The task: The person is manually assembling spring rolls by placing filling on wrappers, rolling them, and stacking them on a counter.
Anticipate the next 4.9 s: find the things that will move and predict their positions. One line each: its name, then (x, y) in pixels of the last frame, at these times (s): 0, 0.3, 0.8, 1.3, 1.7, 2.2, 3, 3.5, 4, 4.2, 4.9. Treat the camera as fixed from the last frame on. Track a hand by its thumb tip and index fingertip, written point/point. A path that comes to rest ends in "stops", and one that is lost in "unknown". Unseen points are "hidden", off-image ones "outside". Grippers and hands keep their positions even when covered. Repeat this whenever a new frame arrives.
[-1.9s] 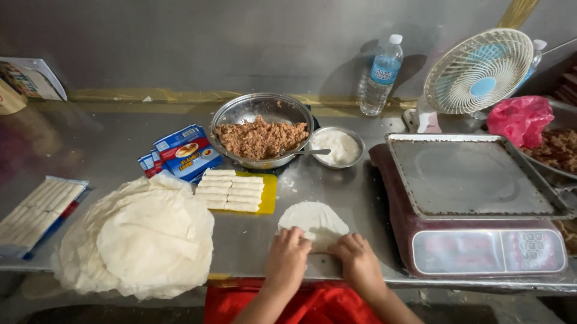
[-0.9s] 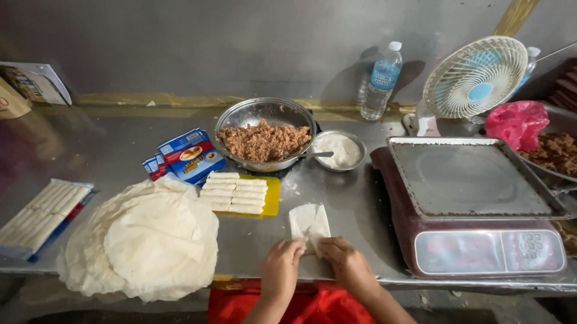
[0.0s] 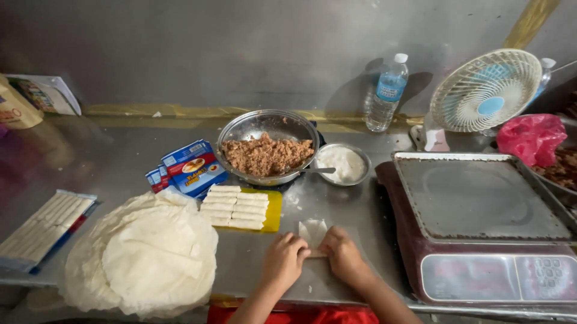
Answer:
spring roll wrapper, rolled with filling: (313, 238) (310, 233) (313, 230) (312, 219) (313, 252) (304, 250) (264, 230) (276, 215) stops
yellow plastic sheet: (261, 211) (261, 211) (261, 211) (261, 211) (261, 211) (261, 214) (288, 263) (279, 265) (297, 234) (297, 234) (303, 231)
batch of spring rolls: (234, 208) (234, 208) (234, 208) (234, 208) (234, 208) (238, 210) (255, 246) (265, 245) (281, 237) (282, 238) (276, 236)
clear plastic bag with blue and red print: (194, 167) (194, 167) (194, 167) (194, 167) (194, 167) (194, 167) (194, 167) (194, 167) (193, 167) (195, 167) (208, 194)
left hand: (307, 251)/(304, 252) (306, 240)/(305, 243) (303, 235)/(306, 230) (300, 227)/(300, 228) (309, 254)/(309, 249) (264, 230)/(240, 203) (294, 281)/(273, 235) (277, 275)/(259, 211) (211, 201)/(218, 184) (205, 190)/(208, 182) (222, 200)/(215, 205)
right hand: (325, 248)/(320, 251) (319, 251)/(316, 245) (327, 235)/(326, 235) (331, 227)/(320, 220) (333, 260)/(321, 246) (323, 252)/(313, 247) (285, 228)/(283, 227) (280, 246)/(285, 218) (313, 225)/(311, 207) (314, 223)/(312, 207) (285, 243)/(282, 226)

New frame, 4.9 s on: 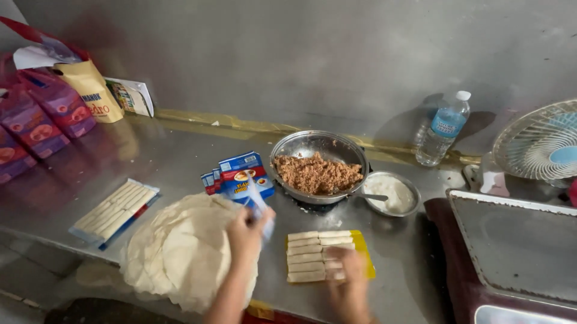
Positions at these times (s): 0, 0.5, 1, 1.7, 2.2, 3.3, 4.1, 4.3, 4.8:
yellow plastic sheet: (347, 256) (347, 256) (347, 256) (347, 256) (344, 255) outside (377, 319) (375, 312) (357, 311)
batch of spring rolls: (320, 257) (320, 257) (320, 257) (320, 257) (316, 257) (359, 318) (338, 295) (344, 293) (334, 285)
clear plastic bag with blue and red print: (258, 205) (279, 279) outside (276, 318) (234, 255) (325, 261) (301, 264) stops
left hand: (271, 212)/(264, 217) (280, 297)/(277, 287) (291, 319)/(293, 313) (268, 302)/(276, 303) (216, 229)/(218, 231) (323, 304)/(337, 287) (340, 298)/(340, 291) (336, 296)/(335, 285) (346, 276)/(343, 273)
right hand: (329, 266)/(327, 249) (300, 291)/(296, 294) (307, 306)/(305, 306) (343, 260)/(325, 262) (317, 297)/(310, 233) outside/(371, 299) (348, 316)/(364, 272) outside/(361, 269) outside/(365, 278)

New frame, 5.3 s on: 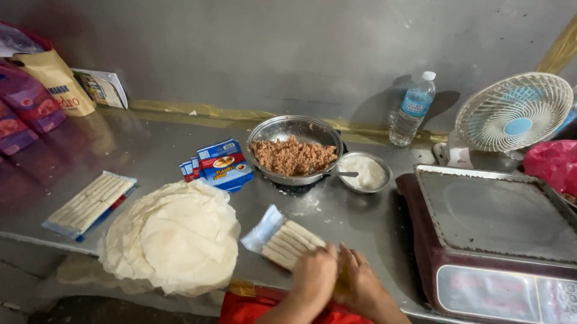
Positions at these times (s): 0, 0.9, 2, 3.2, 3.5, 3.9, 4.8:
yellow plastic sheet: (338, 279) (354, 207) (327, 225) (438, 166) (337, 240) (321, 231) (321, 231)
batch of spring rolls: (305, 252) (315, 220) (310, 242) (303, 252) (300, 252) (346, 244) (488, 210)
clear plastic bag with blue and red print: (287, 242) (311, 221) (311, 249) (303, 250) (301, 250) (346, 244) (489, 214)
left hand: (324, 256)/(325, 252) (364, 272)/(363, 263) (327, 249)/(317, 239) (303, 252)/(297, 249) (290, 243)/(289, 243) (314, 254)/(302, 232) (277, 261)/(267, 247)
right hand: (327, 297)/(343, 244) (364, 223)/(364, 218) (324, 250)/(320, 236) (509, 189)/(530, 189) (373, 227)/(382, 205) (378, 237)/(371, 216) (558, 219)/(565, 205)

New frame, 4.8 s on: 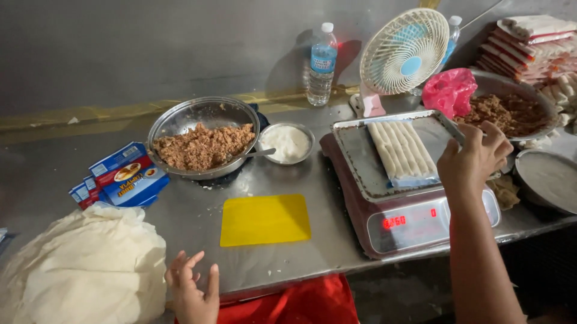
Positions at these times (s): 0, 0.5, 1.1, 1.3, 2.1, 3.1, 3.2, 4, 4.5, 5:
yellow plastic sheet: (265, 220) (265, 220) (265, 220) (265, 220) (188, 215) (191, 212) stops
batch of spring rolls: (402, 151) (402, 150) (314, 201) (302, 207) (297, 207) stops
clear plastic bag with blue and red print: (403, 155) (402, 152) (315, 203) (303, 208) stops
spring roll wrapper, rolled with filling: hidden hidden hidden hidden (96, 274) (267, 249) (272, 247) (251, 272) (317, 196) (268, 261)
left hand: (215, 265)/(201, 254) (214, 267)/(201, 255) (216, 251)/(216, 242) (198, 254)/(202, 242) (126, 286)/(129, 280) (228, 267)/(217, 249) (237, 267)/(227, 249) (224, 239)/(221, 233) (89, 250)/(80, 230) (249, 231)/(248, 227)
right hand: (456, 145)/(459, 131) (408, 153)/(432, 155) (341, 193)/(344, 174) (303, 219)/(308, 197) (233, 235)/(216, 218) (254, 255)/(256, 253) (237, 270)/(245, 267) (264, 233)/(252, 245) (324, 168)/(310, 169) (285, 229)/(283, 220)

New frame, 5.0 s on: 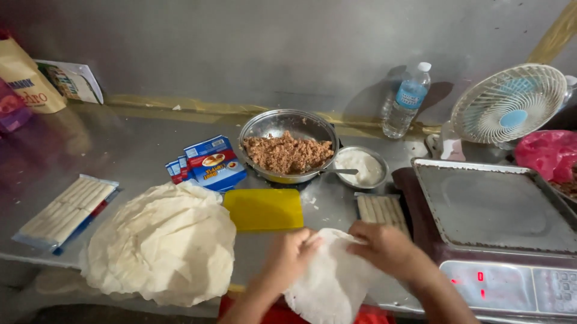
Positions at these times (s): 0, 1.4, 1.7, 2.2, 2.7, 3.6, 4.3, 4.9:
spring roll wrapper, rolled with filling: (330, 274) (309, 266) (315, 265) (315, 264) (312, 261) (316, 270) stops
metal fork: (341, 171) (341, 171) (331, 168) (317, 150) (312, 151) (356, 278) (345, 279) (343, 278)
left hand: (319, 241)/(317, 237) (304, 301)/(313, 290) (315, 303)/(310, 293) (319, 304)/(313, 293) (324, 302)/(315, 289) (305, 300)/(308, 299) (301, 301)/(306, 300) (306, 304)/(313, 300)
right hand: (350, 249)/(350, 240) (306, 264)/(293, 238) (334, 188)/(321, 171) (335, 155)/(332, 153) (328, 166)/(323, 163) (387, 270)/(380, 275) (377, 267)/(370, 274) (365, 290)/(365, 285)

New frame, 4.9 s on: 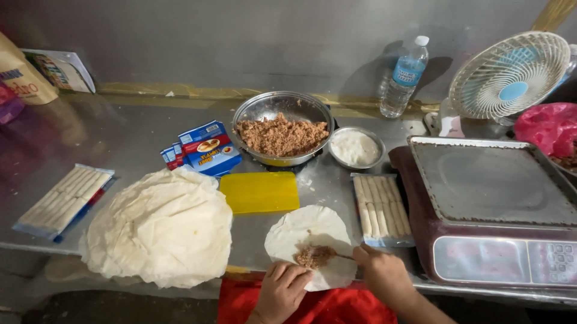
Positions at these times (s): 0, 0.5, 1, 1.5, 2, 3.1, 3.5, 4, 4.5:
spring roll wrapper, rolled with filling: (310, 246) (309, 246) (310, 248) (316, 228) (308, 233) (307, 230) (310, 229) stops
metal fork: (339, 255) (330, 238) (319, 150) (333, 149) stops
left hand: (303, 280)/(310, 275) (310, 277)/(312, 275) (304, 279)/(309, 277) (300, 231)/(298, 209) (306, 261)/(308, 256) (299, 255)/(297, 242) (307, 251)/(308, 252) (302, 238)/(299, 234) (300, 224)/(301, 222)
right hand: (361, 266)/(361, 261) (351, 258)/(352, 256) (329, 167)/(322, 158) (340, 206)/(325, 202) (323, 261)/(318, 256) (328, 264)/(316, 243) (321, 247)/(314, 251) (318, 240)/(309, 237) (314, 231)/(310, 224)

